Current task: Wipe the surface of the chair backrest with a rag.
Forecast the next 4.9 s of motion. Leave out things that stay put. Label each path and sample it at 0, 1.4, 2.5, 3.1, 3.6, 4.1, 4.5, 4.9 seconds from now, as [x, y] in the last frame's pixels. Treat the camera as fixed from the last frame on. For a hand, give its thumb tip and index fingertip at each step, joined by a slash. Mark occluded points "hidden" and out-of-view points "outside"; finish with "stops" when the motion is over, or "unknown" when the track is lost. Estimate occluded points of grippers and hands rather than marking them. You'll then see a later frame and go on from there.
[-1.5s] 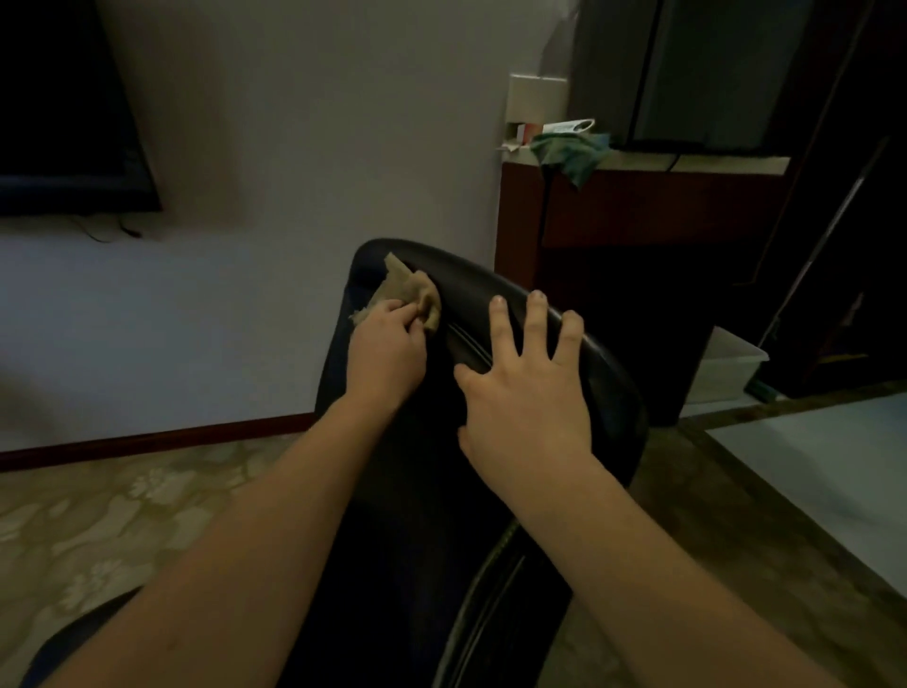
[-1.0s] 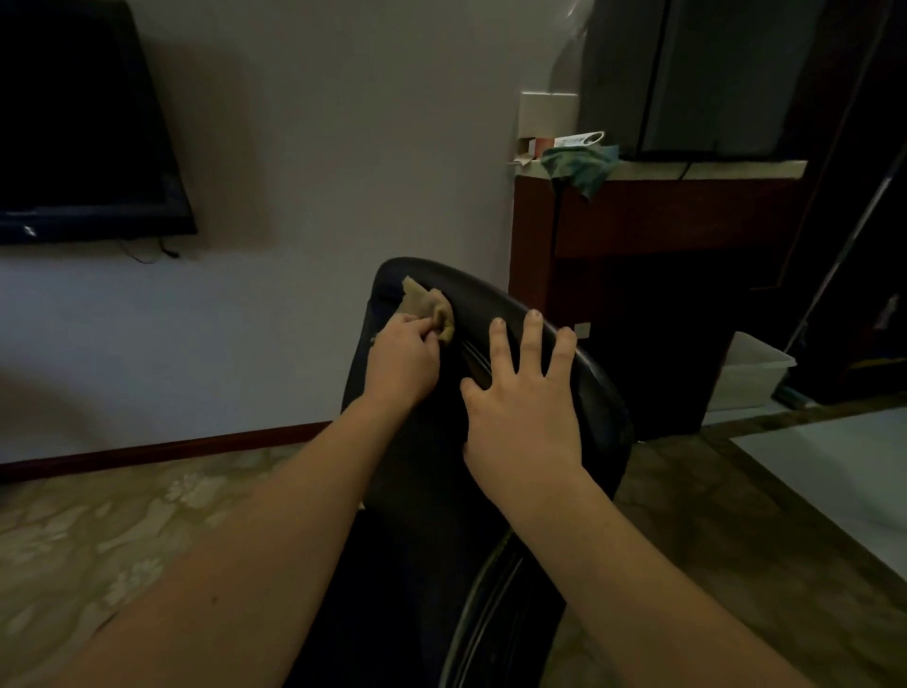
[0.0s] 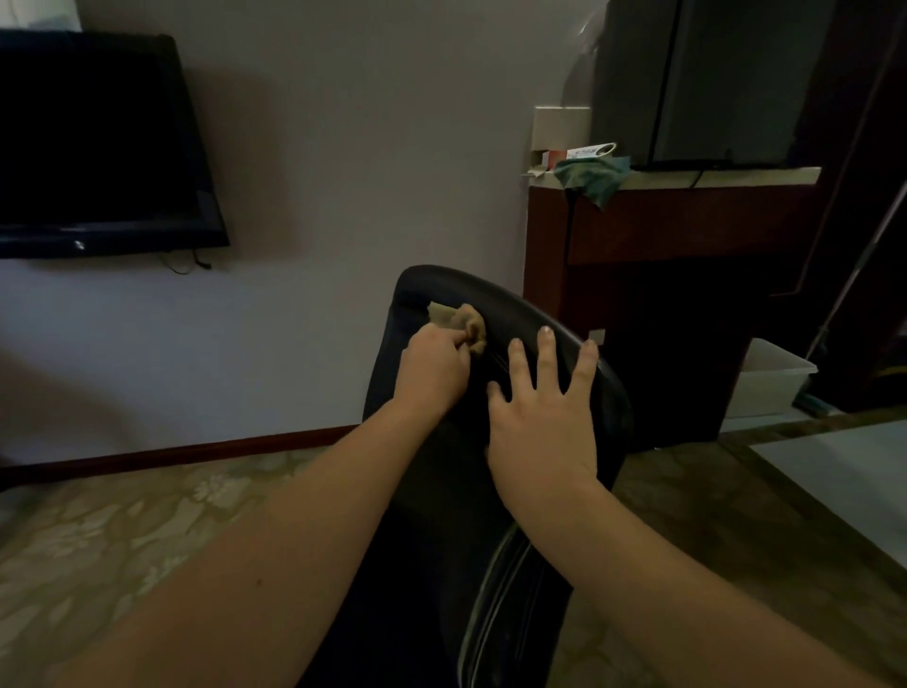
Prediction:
olive-green cloth rag: [458, 326] [473, 332] [462, 345] [471, 350] [480, 357] [490, 374] [487, 362] [491, 378]
left hand: [462, 337]/[470, 339] [479, 349]/[481, 339] [477, 355]/[482, 340] [477, 350]/[483, 337] [487, 363]/[487, 344] [497, 370]/[499, 357] [490, 363]/[495, 348] [501, 374]/[501, 357]
right hand: [485, 427]/[488, 367] [497, 440]/[508, 398] [495, 441]/[504, 394] [499, 438]/[512, 413] [500, 452]/[507, 416] [497, 455]/[507, 420] [490, 453]/[501, 430] [501, 448]/[504, 432]

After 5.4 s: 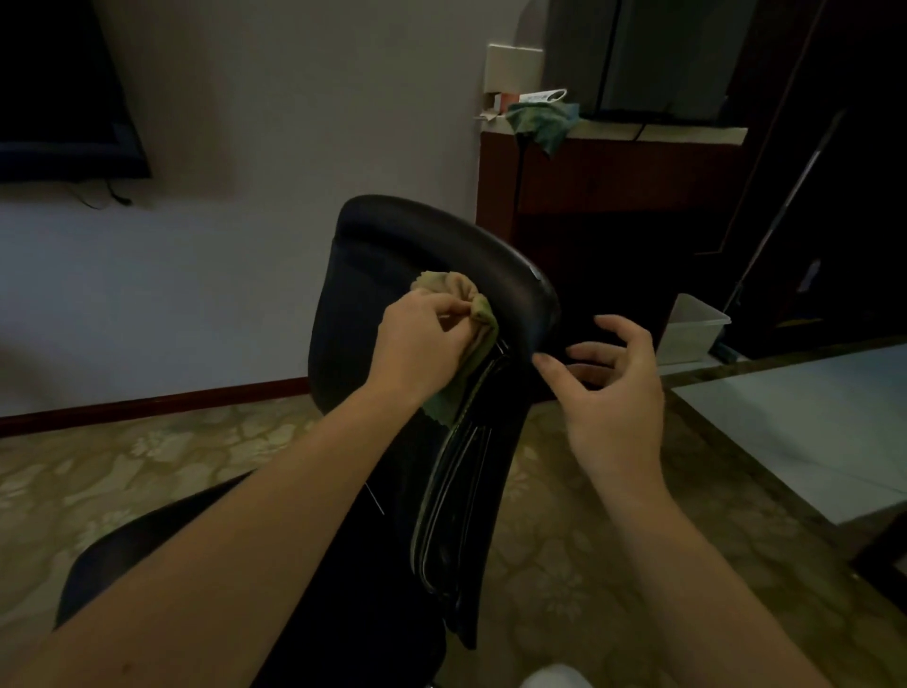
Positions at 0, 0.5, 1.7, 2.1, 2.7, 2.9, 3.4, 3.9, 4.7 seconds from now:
olive-green cloth rag: [462, 315] [471, 322] [475, 337] [454, 371] [454, 362] [440, 399] [445, 374] [428, 419] [436, 424]
left hand: [476, 314]/[479, 306] [488, 334]/[490, 328] [488, 374]/[490, 346] [473, 406]/[472, 389] [459, 396]/[461, 363] [444, 428]/[452, 404] [450, 411]/[458, 383] [427, 452]/[440, 424] [445, 438]/[444, 416]
right hand: [541, 357]/[593, 315] [594, 348]/[551, 347] [563, 369]/[538, 348] [517, 387]/[524, 357] [510, 399]/[527, 358] [511, 402]/[526, 359] [501, 431]/[525, 380] [500, 443]/[527, 395] [502, 418]/[517, 406]

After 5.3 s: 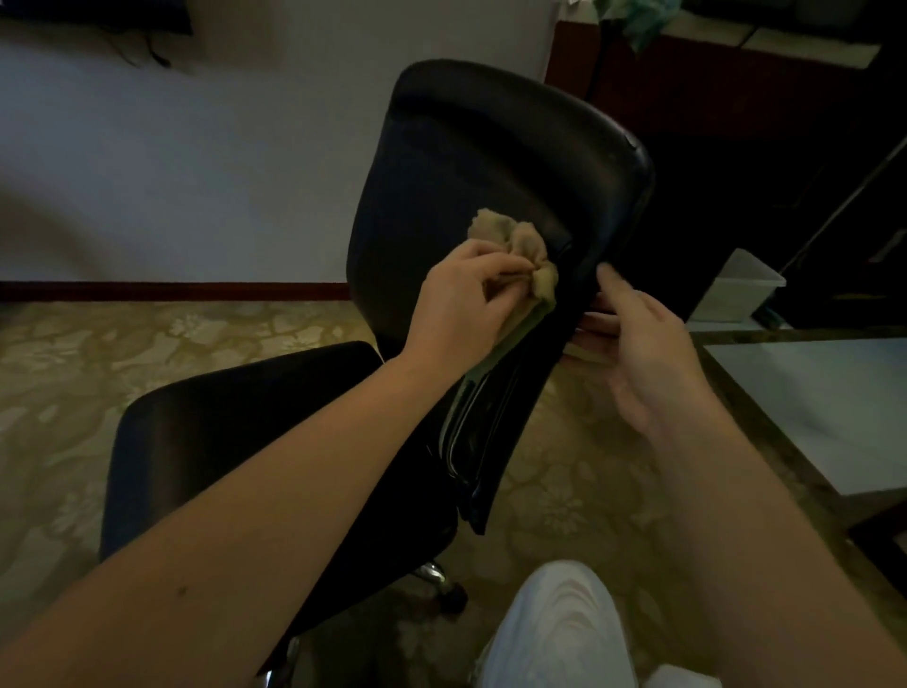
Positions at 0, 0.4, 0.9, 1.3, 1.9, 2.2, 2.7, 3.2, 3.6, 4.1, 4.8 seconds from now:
olive-green cloth rag: [519, 265] [470, 334] [490, 314] [469, 302] [480, 339] [491, 319] [479, 361] [484, 348] [455, 393] [477, 364] [471, 366]
left hand: [523, 282]/[531, 267] [474, 333]/[481, 317] [490, 321]/[497, 309] [472, 310]/[476, 299] [479, 330]/[488, 310] [484, 309]/[494, 291] [478, 358]/[482, 344] [480, 346]/[482, 320] [449, 387]/[459, 366] [466, 362]/[474, 341] [466, 362]/[474, 340]
right hand: [599, 272]/[576, 299] [586, 277]/[569, 293] [570, 291]/[579, 300] [565, 304]/[578, 300] [567, 305]/[580, 305] [567, 308]/[581, 307] [570, 308]/[583, 309] [569, 314]/[583, 312] [567, 312]/[580, 310] [546, 347]/[571, 312] [545, 354]/[560, 329]

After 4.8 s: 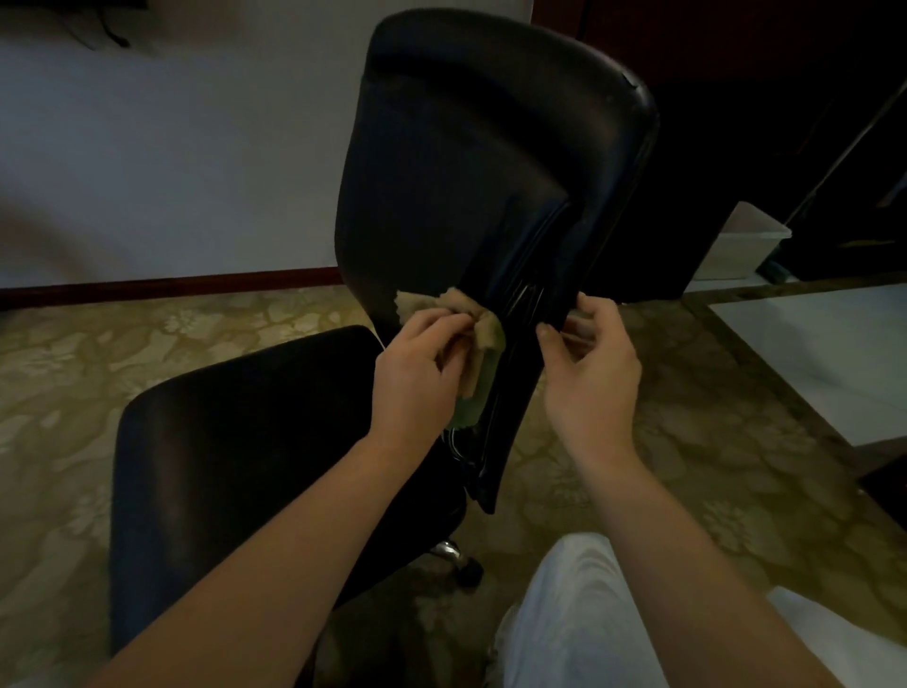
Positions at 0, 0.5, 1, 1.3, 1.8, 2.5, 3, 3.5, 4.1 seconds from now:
olive-green cloth rag: [468, 342] [451, 371] [445, 409] [440, 371] [418, 439] [444, 376] [460, 361] [421, 392] [438, 438]
left hand: [462, 338]/[469, 314] [437, 354]/[449, 330] [436, 396]/[447, 372] [425, 364]/[440, 332] [408, 426]/[421, 409] [440, 384]/[444, 359] [450, 366]/[459, 348] [412, 393]/[424, 371] [428, 430]/[442, 418]
right hand: [544, 324]/[559, 296] [527, 362]/[558, 307] [532, 361]/[563, 303] [531, 362]/[563, 305] [531, 360]/[562, 302] [530, 363]/[563, 305] [530, 362]/[564, 307] [528, 363]/[563, 309] [521, 380]/[562, 325]

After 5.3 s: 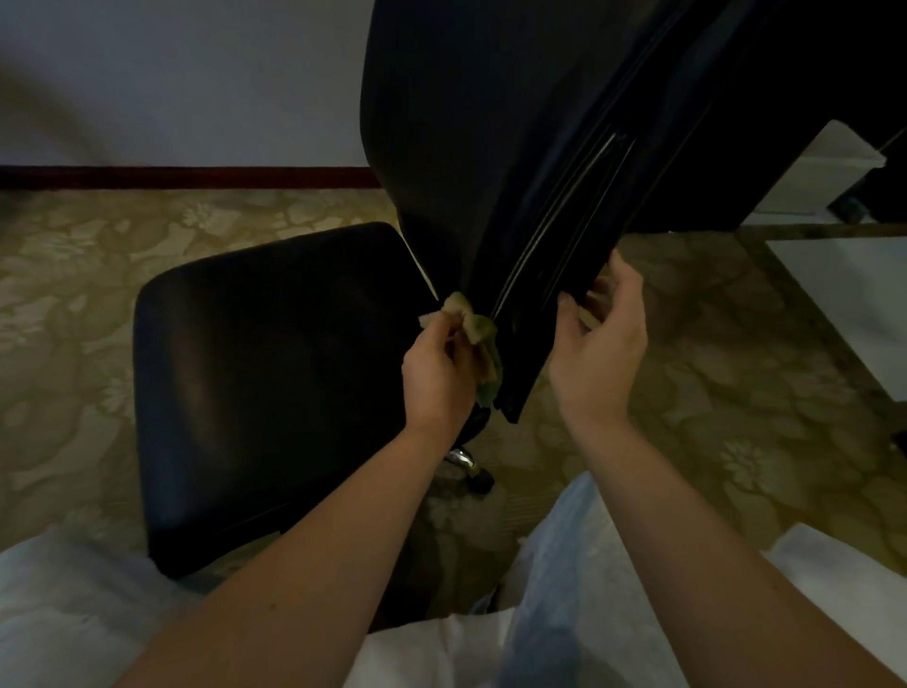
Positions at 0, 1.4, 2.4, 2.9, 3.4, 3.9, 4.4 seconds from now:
olive-green cloth rag: [473, 343] [447, 298] [582, 136] [585, 132] [525, 221] [582, 135] [544, 196]
left hand: [464, 336]/[479, 333] [429, 269]/[438, 264] [592, 153]/[585, 141] [589, 154]/[589, 150] [533, 233]/[541, 229] [589, 143]/[590, 143] [546, 209]/[547, 193]
right hand: [569, 291]/[601, 247] [583, 267]/[605, 251] [640, 177]/[679, 107] [641, 174]/[679, 110] [634, 177]/[675, 113] [639, 182]/[680, 114] [638, 183]/[684, 114]

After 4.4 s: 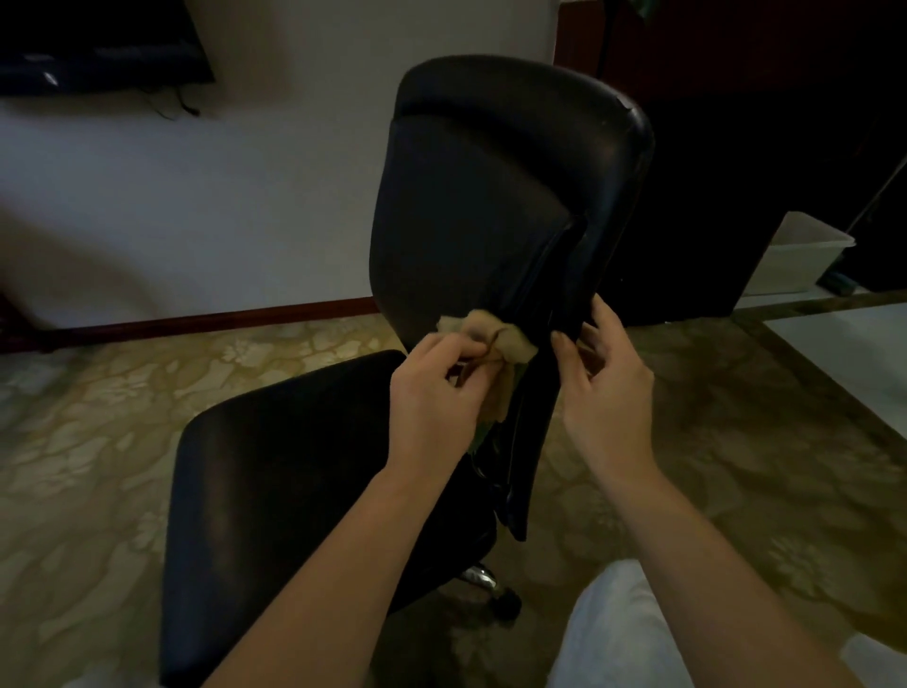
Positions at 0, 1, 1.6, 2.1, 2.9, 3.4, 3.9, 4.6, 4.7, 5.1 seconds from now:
olive-green cloth rag: [490, 350] [496, 352] [495, 356] [475, 414] [455, 457] [477, 413] [479, 468] [479, 486] [482, 488] [503, 501]
left hand: [493, 360]/[492, 349] [497, 357]/[497, 351] [493, 353]/[488, 345] [478, 415]/[472, 407] [451, 450]/[452, 446] [480, 419]/[473, 410] [472, 458]/[466, 452] [468, 475]/[468, 470] [474, 482]/[473, 479] [492, 488]/[489, 502]
right hand: [559, 336]/[584, 285] [550, 379]/[572, 331] [548, 375]/[565, 334] [544, 393]/[560, 347] [541, 409]/[556, 358] [544, 415]/[561, 366] stops

